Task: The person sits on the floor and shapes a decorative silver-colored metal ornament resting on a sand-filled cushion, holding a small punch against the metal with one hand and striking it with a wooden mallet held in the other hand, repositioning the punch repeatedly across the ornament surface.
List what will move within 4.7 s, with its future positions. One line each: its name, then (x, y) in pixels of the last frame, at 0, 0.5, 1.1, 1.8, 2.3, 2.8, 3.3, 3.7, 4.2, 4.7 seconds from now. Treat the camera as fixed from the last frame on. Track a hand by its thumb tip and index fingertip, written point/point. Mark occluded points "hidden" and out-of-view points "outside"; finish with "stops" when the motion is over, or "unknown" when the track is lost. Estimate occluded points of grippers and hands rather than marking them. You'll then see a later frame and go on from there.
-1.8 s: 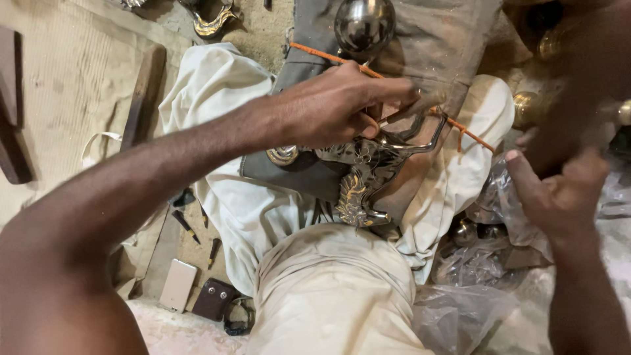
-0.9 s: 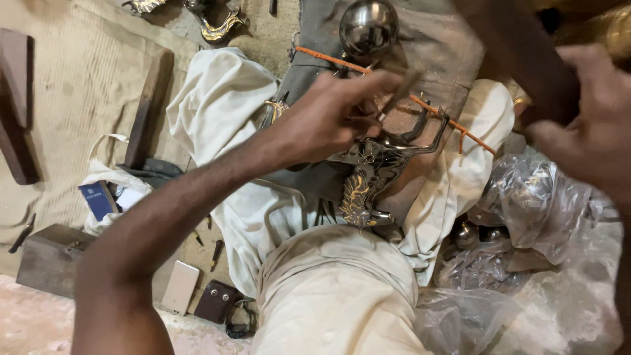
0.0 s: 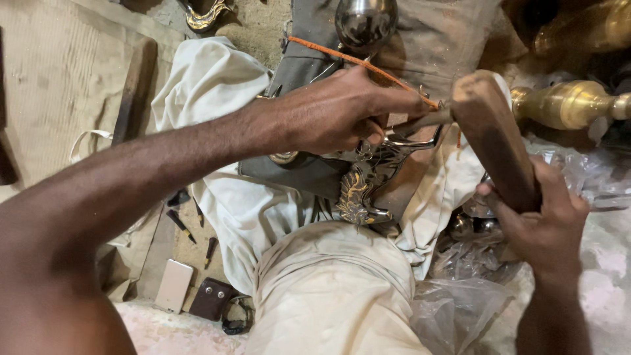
wooden mallet stick: (498, 143) (543, 199) (556, 159) (561, 64) (562, 14) (502, 45) (529, 63) (578, 138) (490, 205) (453, 224)
small engraving punch: (419, 123) (435, 150) (438, 108) (404, 92) (371, 79) (395, 82) (401, 87) (425, 116) (429, 174) (402, 210)
left hand: (378, 133)/(427, 105) (393, 147)/(434, 135) (397, 121)/(447, 89) (367, 116)/(406, 80) (351, 119)/(368, 74) (374, 120)/(396, 73) (370, 115)/(401, 81) (378, 127)/(419, 110) (386, 145)/(424, 155) (375, 165)/(406, 177)
right hand: (483, 193)/(524, 171) (481, 211)/(521, 204) (504, 187)/(549, 178) (543, 128)/(566, 102) (551, 89)/(535, 57) (529, 103)/(575, 52) (532, 129)/(558, 94) (510, 183)/(574, 159) (470, 208)/(506, 205) (456, 196)/(492, 194)

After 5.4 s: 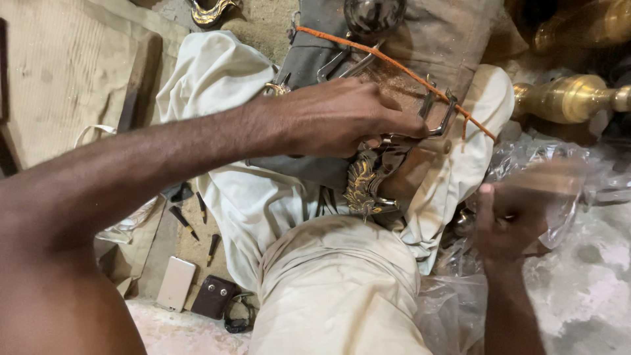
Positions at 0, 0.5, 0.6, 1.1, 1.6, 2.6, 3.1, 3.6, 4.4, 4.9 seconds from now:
wooden mallet stick: (532, 192) (466, 81) (521, 56) (444, 54) (457, 67) (507, 123) (518, 185) (467, 238) (505, 108) (432, 86)
small engraving punch: (419, 143) (370, 98) (361, 95) (360, 95) (369, 104) (393, 110) (413, 157) (410, 196) (385, 113) (354, 118)
left hand: (372, 133)/(423, 132) (346, 122)/(376, 85) (344, 127)/(361, 84) (360, 123)/(359, 79) (364, 122)/(376, 73) (356, 134)/(393, 95) (364, 150)/(419, 149) (384, 162)/(400, 168) (356, 133)/(388, 92) (341, 135)/(351, 101)
right hand: (490, 188)/(516, 178) (531, 123)/(536, 84) (529, 117)/(527, 61) (544, 101)/(534, 33) (548, 111)/(521, 63) (541, 173)/(562, 127) (479, 207)/(520, 192) (455, 202)/(489, 209) (507, 147)/(547, 126) (521, 117)/(532, 66)

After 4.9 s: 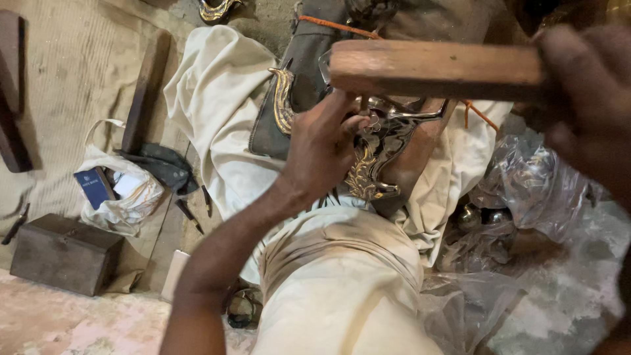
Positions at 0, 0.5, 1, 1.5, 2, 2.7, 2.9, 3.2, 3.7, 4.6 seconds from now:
wooden mallet stick: (444, 71) (376, 74) (363, 89) (380, 122) (495, 124) (440, 144) (436, 119) (433, 102) (350, 97) (452, 149)
small engraving punch: (364, 105) (331, 115) (333, 127) (351, 117) (371, 107) (375, 114) (350, 107) (297, 96) (295, 118) (347, 119)
left hand: (350, 123)/(361, 86) (352, 119)/(328, 105) (355, 124)/(329, 108) (348, 121)/(326, 99) (356, 115)/(390, 95) (341, 117)/(379, 106) (324, 112)/(360, 92) (323, 111)/(309, 91) (311, 121)/(298, 104) (306, 128)/(343, 109)
right hand: (536, 102)/(549, 46) (475, 46)/(446, 5) (476, 62)/(438, 15) (502, 104)/(493, 62) (444, 178)/(479, 165) (444, 185)/(474, 173) (470, 171)/(489, 151) (474, 144)/(502, 106) (448, 121)/(439, 79) (433, 181)/(477, 153)

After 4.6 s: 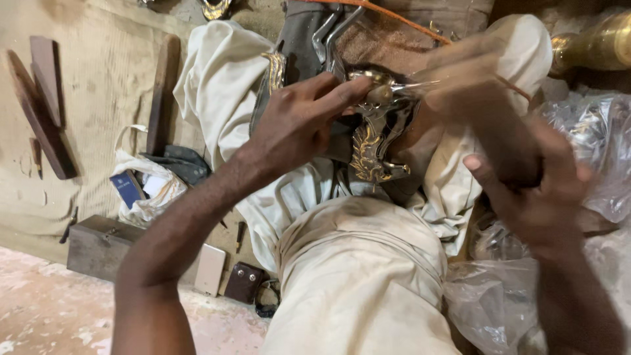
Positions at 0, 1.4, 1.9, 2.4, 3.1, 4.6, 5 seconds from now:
wooden mallet stick: (488, 118) (506, 127) (551, 70) (364, 69) (372, 63) (484, 150) (453, 150)
small engraving punch: (367, 96) (385, 92) (356, 85) (298, 108) (307, 96) (392, 101) (391, 118)
left hand: (325, 110)/(361, 84) (347, 106)/(385, 84) (323, 101)/(354, 70) (320, 110)/(297, 98) (316, 105)/(312, 84) (355, 113)/(396, 86) (350, 115)/(399, 104)
right hand: (468, 157)/(519, 119) (457, 160)/(496, 132) (487, 125)/(519, 87) (472, 66)/(458, 9) (495, 80)/(471, 18) (443, 187)/(480, 175) (448, 183)/(480, 173)

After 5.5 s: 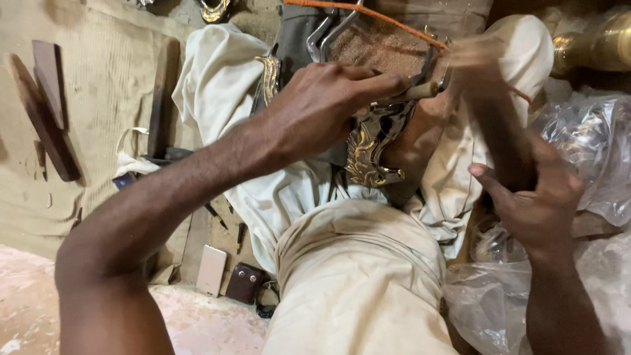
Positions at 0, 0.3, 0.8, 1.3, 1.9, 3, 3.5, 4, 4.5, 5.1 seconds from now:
wooden mallet stick: (496, 116) (567, 107) (491, 52) (356, 54) (435, 26) (490, 155) (480, 137) (501, 158) (487, 89) (498, 52)
small engraving punch: (409, 94) (403, 86) (307, 95) (322, 99) (347, 75) (409, 117) (423, 95) (412, 116) (398, 64) (344, 63)
left hand: (352, 101)/(406, 87) (352, 104)/(396, 79) (339, 103)/(304, 77) (343, 102)/(308, 85) (355, 95)/(340, 55) (360, 112)/(432, 105) (392, 98)/(438, 83) (383, 95)/(426, 104) (345, 90)/(402, 45) (354, 91)/(340, 40)
right hand: (474, 170)/(512, 154) (470, 171)/(501, 156) (536, 99)/(581, 41) (502, 63)/(470, 32) (601, 60)/(561, 15) (507, 179)/(541, 158) (458, 184)/(499, 159) (456, 185)/(498, 171) (489, 149)/(525, 120) (521, 110)/(539, 66)

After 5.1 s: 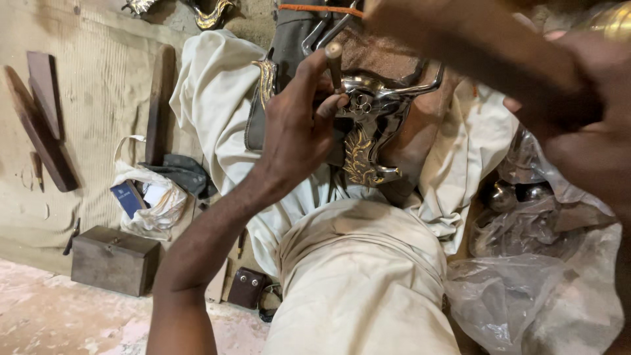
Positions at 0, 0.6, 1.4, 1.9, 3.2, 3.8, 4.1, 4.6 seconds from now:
wooden mallet stick: (483, 54) (536, 82) (496, 127) (488, 77) (464, 117) (496, 160) (520, 190) (480, 155)
small engraving punch: (335, 69) (372, 81) (411, 106) (364, 79) hidden (420, 119) (418, 128) (424, 120)
left hand: (346, 95)/(330, 46) (370, 97)/(384, 66) (357, 105)/(416, 93) (353, 94)/(360, 63) (352, 110)/(383, 91) (376, 99)/(422, 107) (371, 104)/(420, 111) (386, 106)/(421, 106)
right hand: (508, 110)/(523, 67) (524, 147)/(571, 109) (510, 165)/(546, 153) (546, 121)/(566, 85) (520, 143)/(544, 109) (470, 170)/(521, 160) (465, 173)/(511, 160) (457, 170)/(505, 157)

